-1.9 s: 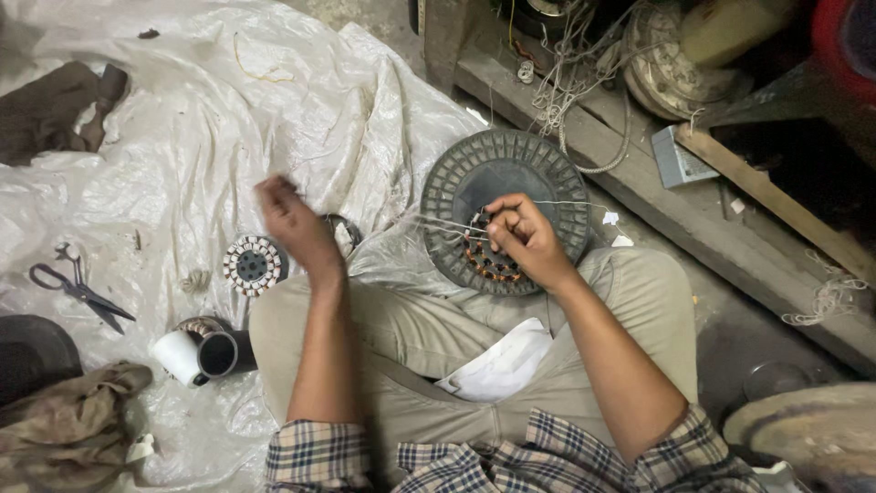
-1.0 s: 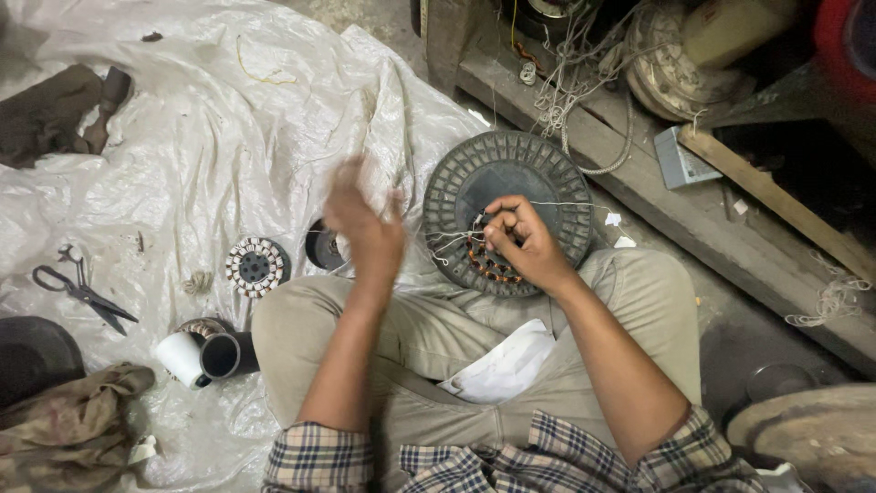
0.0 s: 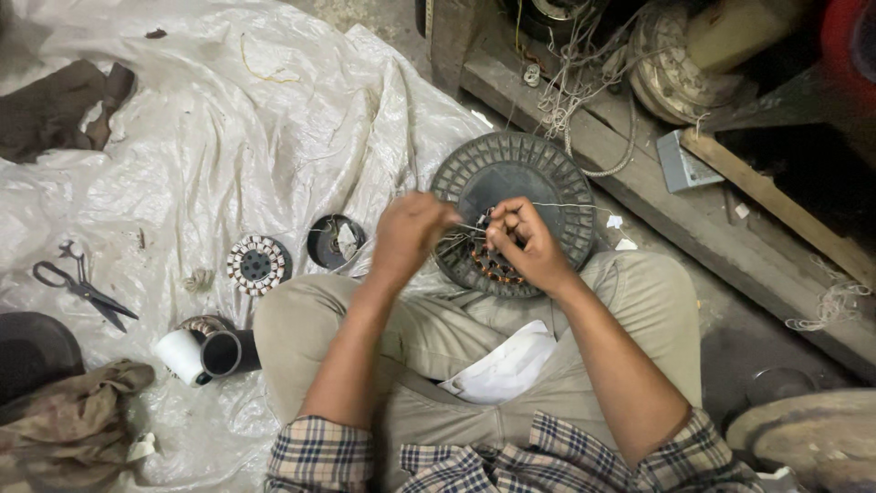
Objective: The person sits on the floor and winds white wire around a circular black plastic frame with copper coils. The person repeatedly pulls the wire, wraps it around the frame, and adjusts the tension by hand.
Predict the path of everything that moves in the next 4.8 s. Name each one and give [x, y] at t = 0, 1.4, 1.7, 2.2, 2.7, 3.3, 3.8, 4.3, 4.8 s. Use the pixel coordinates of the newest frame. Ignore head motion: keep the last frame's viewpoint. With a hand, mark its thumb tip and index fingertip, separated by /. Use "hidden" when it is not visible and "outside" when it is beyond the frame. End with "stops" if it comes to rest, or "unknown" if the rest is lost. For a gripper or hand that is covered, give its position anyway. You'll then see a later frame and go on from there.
white string-like wire: [465, 229] [471, 227] [451, 241] [471, 233] [471, 229] [473, 230] [466, 221] [465, 226] [469, 227]
left hand: [457, 220]/[449, 216] [459, 222]/[464, 214] [339, 185]/[284, 166] [466, 239]/[463, 224] [466, 237]/[466, 226] [470, 235]/[463, 225] [463, 214]/[457, 211] [476, 242]/[463, 222] [469, 230]/[462, 224]
right hand: [491, 233]/[495, 215] [489, 228]/[489, 198] [477, 233]/[478, 203] [477, 243]/[475, 200] [479, 226]/[483, 188] [483, 226]/[485, 197] [476, 238]/[473, 211] [477, 228]/[477, 218] [473, 234]/[477, 209]

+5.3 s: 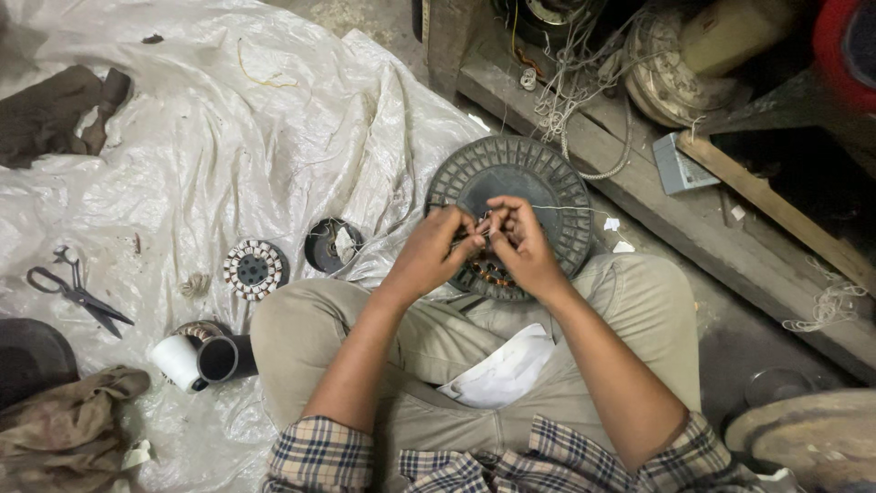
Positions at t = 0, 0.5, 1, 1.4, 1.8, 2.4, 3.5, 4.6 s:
white string-like wire: [480, 230] [480, 231] [487, 237] [442, 219] [481, 231] [451, 238] [450, 205] [468, 236]
left hand: [480, 241]/[468, 228] [483, 252]/[471, 232] [489, 243]/[484, 233] [368, 184]/[376, 180] [488, 241]/[472, 212] [345, 180]/[349, 190] [268, 198]/[271, 202] [453, 222]/[443, 193]
right hand: [489, 231]/[489, 202] [494, 229]/[493, 222] [492, 237]/[497, 194] [485, 234]/[483, 199] [495, 236]/[489, 205] [490, 238]/[491, 248] [589, 201]/[569, 217] [483, 238]/[482, 247]

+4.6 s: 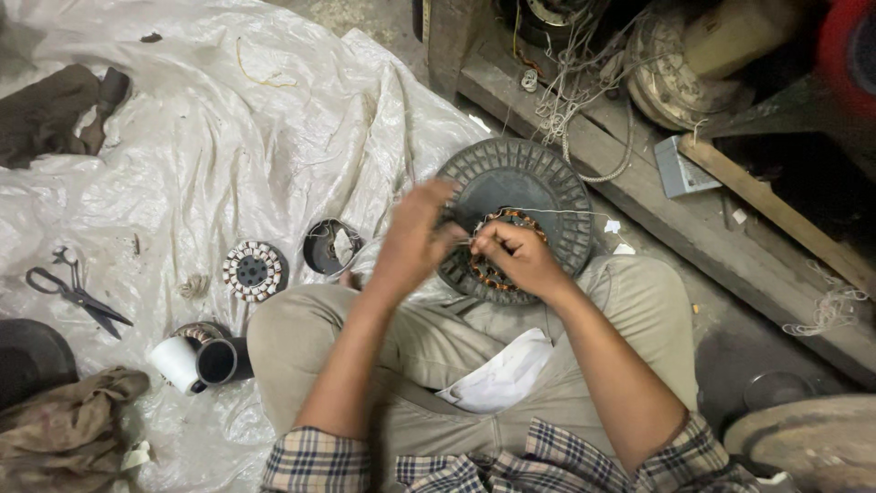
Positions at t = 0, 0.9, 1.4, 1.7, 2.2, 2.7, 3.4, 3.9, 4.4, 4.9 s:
white string-like wire: [467, 241] [481, 238] [445, 244] [438, 248] [443, 242] [464, 239] [473, 237] [481, 233] stops
left hand: [452, 227]/[442, 198] [483, 246]/[466, 236] [276, 184]/[247, 186] [392, 212]/[372, 202] [384, 220]/[379, 216] [460, 234]/[455, 204] [473, 245]/[472, 208] [480, 246]/[468, 228] [477, 244]/[468, 236] [484, 256]/[469, 233]
right hand: [481, 242]/[480, 251] [490, 235]/[489, 245] [497, 227]/[495, 236] [465, 248]/[466, 241] [469, 243]/[470, 237] [477, 245]/[476, 239] [481, 240]/[482, 226] [485, 235]/[486, 222] [492, 222]/[494, 210] [493, 225]/[491, 215]

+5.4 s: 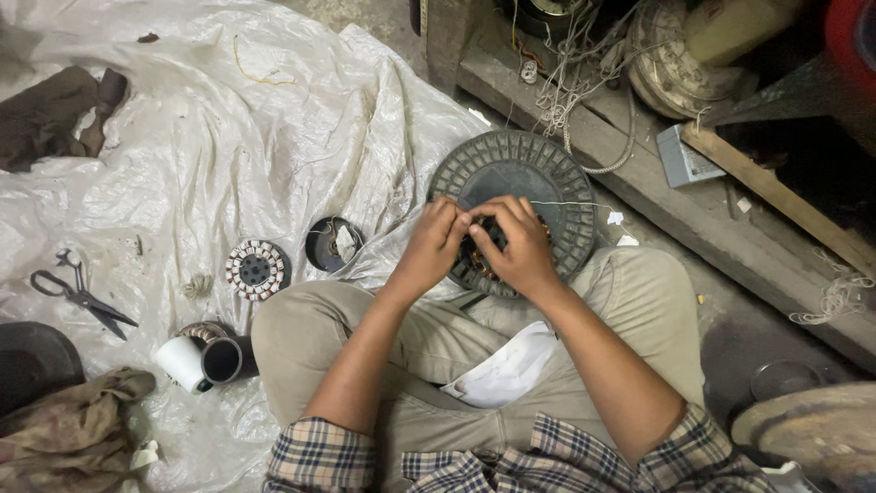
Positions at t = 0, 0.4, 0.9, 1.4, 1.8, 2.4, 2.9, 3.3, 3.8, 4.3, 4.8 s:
white string-like wire: [465, 219] [459, 213] [479, 234] [446, 233] [467, 226] [488, 233] [453, 233] [474, 234] [487, 232] [458, 233] [451, 225]
left hand: [469, 220]/[462, 225] [407, 191]/[428, 200] [492, 249]/[475, 233] [366, 181]/[350, 170] [450, 214]/[437, 222] [491, 253]/[478, 239] [262, 197]/[258, 212] [455, 221]/[451, 223] [493, 248]/[476, 244] [418, 194]/[386, 158] [282, 175]/[263, 170]
right hand: [473, 226]/[477, 214] [478, 238]/[489, 238] [489, 231]/[489, 235] [486, 241]/[482, 243] [493, 227]/[498, 245] [498, 225]/[501, 240] [505, 220]/[507, 235] [493, 229]/[496, 241] stops

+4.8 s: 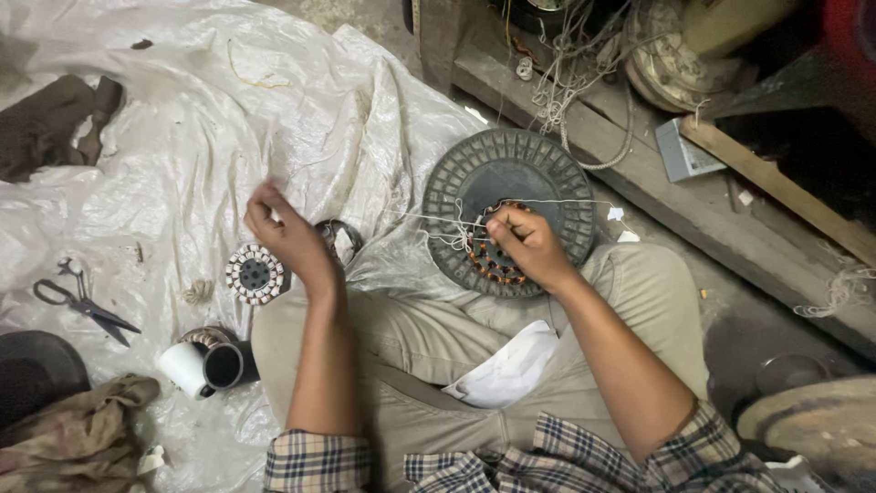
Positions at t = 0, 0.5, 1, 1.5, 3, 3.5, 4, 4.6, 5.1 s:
white string-like wire: [449, 226] [452, 226] [455, 231] [458, 230] [471, 228] [466, 235] [475, 227] [491, 225] [488, 219]
left hand: [279, 181]/[261, 176] [344, 196]/[356, 183] [388, 204]/[369, 192] [409, 197]/[384, 174] [475, 240]/[468, 227] [453, 211]/[451, 206] [478, 255]/[475, 226] [494, 255]/[488, 219] [485, 234]/[478, 223]
right hand: [492, 226]/[494, 239] [492, 225]/[497, 239] [474, 236]/[476, 230] [478, 240]/[477, 232] [484, 222]/[484, 212] [467, 254]/[475, 229] [483, 230]/[479, 216] [493, 227]/[489, 203] [495, 225]/[494, 207]

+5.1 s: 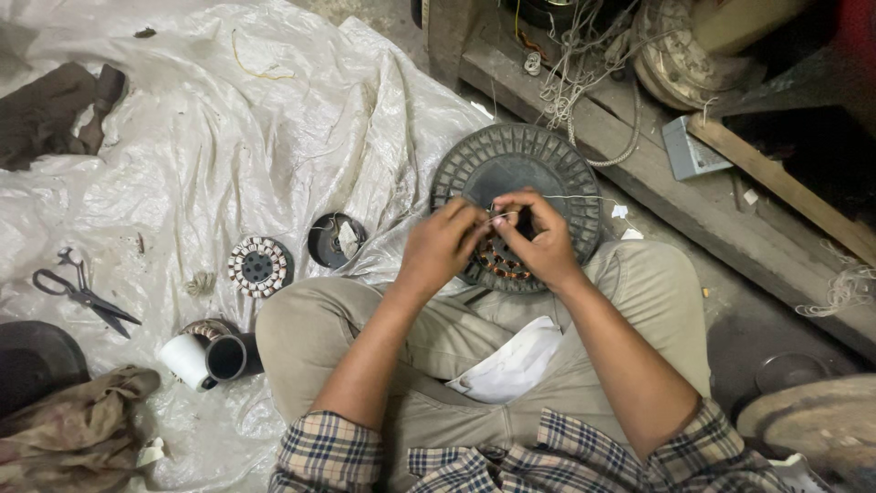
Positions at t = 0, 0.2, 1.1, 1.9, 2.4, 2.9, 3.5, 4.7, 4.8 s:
white string-like wire: [491, 216] [491, 216] [488, 224] [476, 225] [486, 216] [452, 215] [459, 229] [469, 199] [463, 202]
left hand: [489, 232]/[481, 220] [479, 220]/[469, 210] [471, 250]/[468, 213] [261, 193]/[252, 183] [472, 217]/[472, 218] [297, 179]/[321, 166] [436, 187]/[383, 155] [378, 181]/[388, 191] [349, 175]/[369, 191]
right hand: [498, 223]/[497, 204] [493, 226]/[492, 204] [521, 204]/[530, 176] [520, 207]/[526, 167] [510, 218]/[507, 200] [542, 192]/[536, 215] [508, 219]/[493, 218] [582, 205]/[579, 199] [573, 223]/[573, 211]

